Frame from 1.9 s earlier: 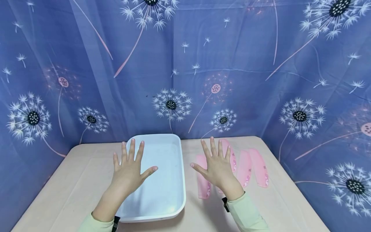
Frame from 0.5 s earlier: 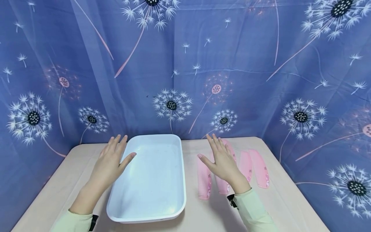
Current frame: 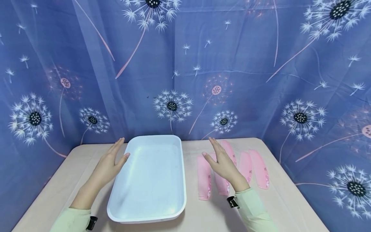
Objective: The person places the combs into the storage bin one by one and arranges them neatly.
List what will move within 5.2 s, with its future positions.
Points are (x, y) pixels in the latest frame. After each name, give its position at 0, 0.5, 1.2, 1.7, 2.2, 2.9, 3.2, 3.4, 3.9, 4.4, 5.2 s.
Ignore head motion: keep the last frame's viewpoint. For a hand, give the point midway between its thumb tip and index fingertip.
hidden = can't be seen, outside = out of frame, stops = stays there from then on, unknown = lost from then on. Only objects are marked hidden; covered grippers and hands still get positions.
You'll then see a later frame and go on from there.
pink plastic comb: (205, 178) (205, 178) (205, 178) (205, 178) (205, 178) (205, 178) (205, 178) (205, 178) (203, 177) (202, 177) (200, 171)
left hand: (128, 146) (124, 149) (122, 154) (123, 156) (122, 160) (123, 161) stops
right hand: (209, 145) (210, 147) (211, 154) (209, 159) (207, 163) (207, 168) (207, 170) (207, 170) (207, 170) (206, 169) (207, 161)

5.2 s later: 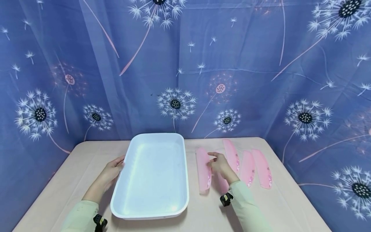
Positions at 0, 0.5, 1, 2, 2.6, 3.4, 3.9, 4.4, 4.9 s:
pink plastic comb: (203, 169) (201, 163) (199, 156) (186, 147) (174, 145) (153, 148) (145, 154) (140, 160) (141, 164)
right hand: (210, 160) (208, 153) (206, 146) (192, 138) (180, 136) (160, 140) (153, 146) (148, 153) (150, 156)

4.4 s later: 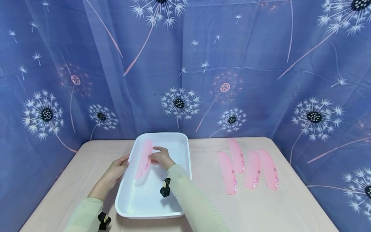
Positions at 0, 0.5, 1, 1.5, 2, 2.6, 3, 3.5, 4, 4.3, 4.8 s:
right hand: (152, 152) (154, 156) (153, 159) (154, 159) (155, 157) (156, 145) (166, 132) (186, 126) (207, 130) (216, 134) (228, 143)

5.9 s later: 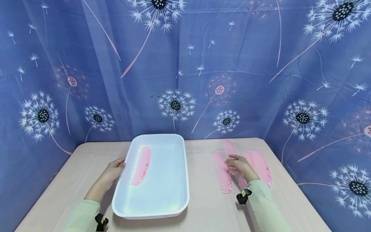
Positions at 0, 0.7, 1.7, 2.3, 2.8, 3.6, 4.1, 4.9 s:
pink plastic comb: (223, 173) (223, 173) (221, 173) (221, 173) (219, 172) (216, 168) (212, 163) (204, 151)
right hand: (229, 159) (226, 163) (223, 166) (222, 165) (220, 163) (222, 159) (219, 155) (211, 144)

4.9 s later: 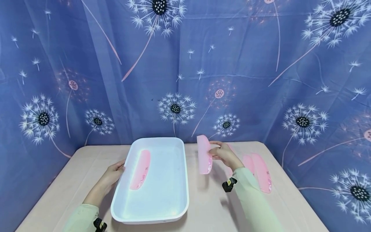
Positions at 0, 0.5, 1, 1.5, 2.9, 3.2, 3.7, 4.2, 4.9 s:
pink plastic comb: (204, 155) (197, 151) (188, 147) (175, 145) (156, 158) (156, 161) (156, 166) stops
right hand: (211, 148) (203, 144) (194, 140) (181, 138) (162, 151) (163, 154) (164, 159) (163, 161) (162, 161)

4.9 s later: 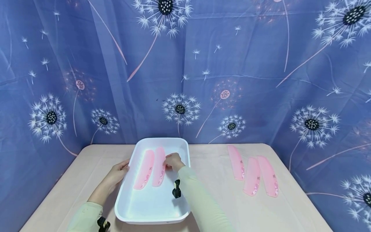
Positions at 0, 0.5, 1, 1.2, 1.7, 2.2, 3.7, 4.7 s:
right hand: (166, 162) (168, 162) (167, 153) (168, 149) (181, 135) (206, 133) (242, 151) (240, 157)

